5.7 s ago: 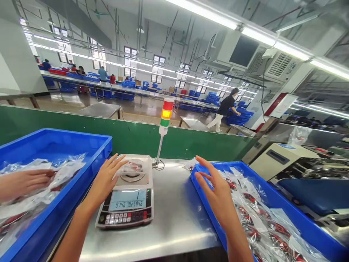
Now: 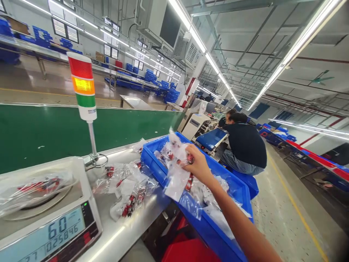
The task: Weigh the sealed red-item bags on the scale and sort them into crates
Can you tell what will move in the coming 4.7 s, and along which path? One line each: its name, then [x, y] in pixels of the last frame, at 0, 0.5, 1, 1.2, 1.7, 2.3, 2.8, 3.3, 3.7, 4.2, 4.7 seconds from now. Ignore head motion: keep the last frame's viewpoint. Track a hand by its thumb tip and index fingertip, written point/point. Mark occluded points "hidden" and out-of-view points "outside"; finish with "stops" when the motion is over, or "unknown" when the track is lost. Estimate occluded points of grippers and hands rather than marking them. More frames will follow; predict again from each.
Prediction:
sealed bag of red parts: [37, 189] [37, 189] [37, 189] [37, 189] [37, 189] [37, 189] [37, 189] [37, 189] [15, 195] outside hidden
bunch of sealed bags: [179, 166] [132, 183] [132, 179] [133, 177] [125, 179] [125, 179] [125, 179] hidden hidden hidden hidden
sealed bag of red parts: hidden hidden hidden hidden [158, 155] [120, 217] [103, 249] [109, 229] stops
sealed bag of red parts: hidden hidden hidden hidden hidden hidden hidden [120, 197] [89, 168] [17, 208] [6, 212]
right hand: [180, 163]/[177, 152] [137, 189]/[128, 170] [137, 176]/[136, 158] [138, 172]/[138, 156] [160, 151]/[163, 149] [135, 204]/[138, 204] [115, 235]/[116, 225] [130, 195]/[131, 194] [102, 164]/[103, 166] [62, 185]/[58, 182] [69, 188]/[66, 186]

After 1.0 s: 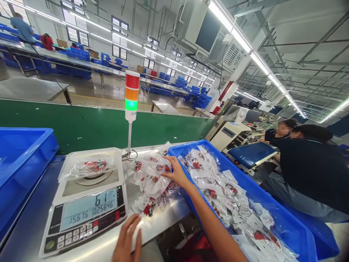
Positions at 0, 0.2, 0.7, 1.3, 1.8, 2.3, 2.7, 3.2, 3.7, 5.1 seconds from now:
sealed bag of red parts: [91, 168] [91, 168] [91, 168] [91, 168] [91, 168] [91, 168] [85, 166] [53, 197] outside outside
sealed bag of red parts: hidden hidden [185, 159] [145, 206] [129, 227] [131, 213] stops
sealed bag of red parts: hidden hidden hidden hidden hidden [146, 189] [129, 158] [87, 174] [82, 174] outside
right hand: [161, 175]/[162, 158] [163, 171]/[164, 156] [187, 156]/[189, 154] [159, 199]/[160, 201] [141, 219]/[141, 212] [156, 189]/[156, 189] [138, 156]/[138, 158] [111, 165]/[108, 163] [115, 169]/[113, 167] [144, 143]/[142, 145]

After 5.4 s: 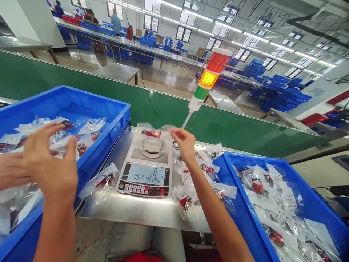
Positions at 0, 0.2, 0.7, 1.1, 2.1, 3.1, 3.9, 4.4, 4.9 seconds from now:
sealed bag of red parts: hidden hidden hidden hidden [205, 156] [153, 143] [156, 145] [154, 138] [76, 126]
sealed bag of red parts: hidden hidden hidden hidden hidden hidden [201, 165] [191, 140] [152, 143]
left hand: [79, 136]/[64, 122] [106, 144]/[105, 135] [128, 141]/[130, 135] [134, 133]/[138, 128] [155, 125]/[157, 124] [122, 157]/[125, 154] [151, 148]/[156, 147] [152, 131]/[153, 133] [76, 120]/[74, 108]
right hand: [174, 134]/[171, 132] [185, 151]/[183, 145] [181, 166]/[182, 153] [185, 161]/[183, 154] [211, 149]/[211, 153] [178, 178]/[179, 161] [207, 164]/[206, 165] [198, 145]/[197, 146] [188, 148]/[190, 143]

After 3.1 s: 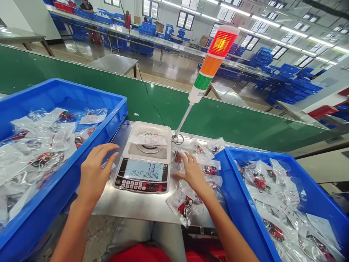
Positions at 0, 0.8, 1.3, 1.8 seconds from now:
sealed bag of red parts: [149, 138] [152, 140] [151, 133] [64, 120]
sealed bag of red parts: hidden [201, 160] [189, 134] [148, 138]
left hand: [115, 153]/[119, 150] [146, 144]/[152, 142] [147, 125]/[150, 127] [62, 114]/[60, 100]
right hand: [177, 173]/[178, 156] [206, 159]/[206, 160] [196, 140]/[196, 141] [186, 143]/[188, 137]

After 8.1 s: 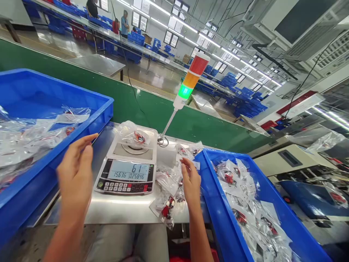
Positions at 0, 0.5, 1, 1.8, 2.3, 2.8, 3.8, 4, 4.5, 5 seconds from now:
steel scale pan: [135, 145] [135, 144] [145, 125] [144, 135] [157, 135] [137, 139] [135, 146] stops
sealed bag of red parts: [135, 136] [135, 136] [142, 122] [141, 132] [155, 130] [135, 135] stops
sealed bag of red parts: hidden hidden hidden hidden hidden hidden hidden [165, 174] [166, 175] [159, 153]
left hand: [92, 148]/[97, 138] [112, 135]/[118, 137] [119, 119]/[124, 118] [121, 129]/[125, 128] [107, 138]/[112, 136] [115, 134]/[120, 133] [105, 138]/[110, 137] [98, 148]/[102, 147] [92, 155]/[97, 150] [122, 135]/[130, 131]
right hand: [183, 164]/[181, 159] [158, 142]/[155, 144] [165, 133]/[163, 131] [162, 139]/[160, 138] [171, 142]/[168, 140] [157, 141]/[155, 139] [167, 145]/[166, 145] [170, 163]/[169, 160] [175, 182]/[171, 170] unknown

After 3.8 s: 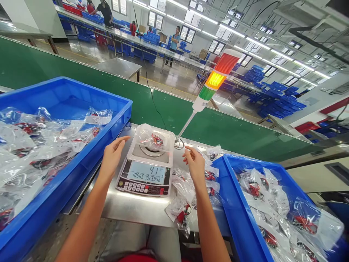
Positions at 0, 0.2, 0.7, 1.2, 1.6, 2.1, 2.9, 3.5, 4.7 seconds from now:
sealed bag of red parts: [152, 139] [152, 139] [152, 139] [152, 139] [124, 134] [98, 184] [101, 180] stops
sealed bag of red parts: hidden [181, 178] [182, 178] [177, 157] [171, 135] [154, 142] [154, 142] [69, 114] hidden
sealed bag of red parts: hidden hidden hidden hidden hidden [196, 182] [205, 176] [157, 146] [159, 144]
left hand: [126, 139]/[130, 138] [120, 149]/[123, 147] [115, 156]/[118, 150] [141, 137]/[149, 134] [113, 118]/[115, 116] [99, 202]/[104, 192] [143, 155]/[148, 148] [72, 109]/[63, 98] [158, 143]/[162, 139]
right hand: [185, 149]/[183, 148] [187, 167]/[186, 164] [192, 187]/[187, 174] unknown

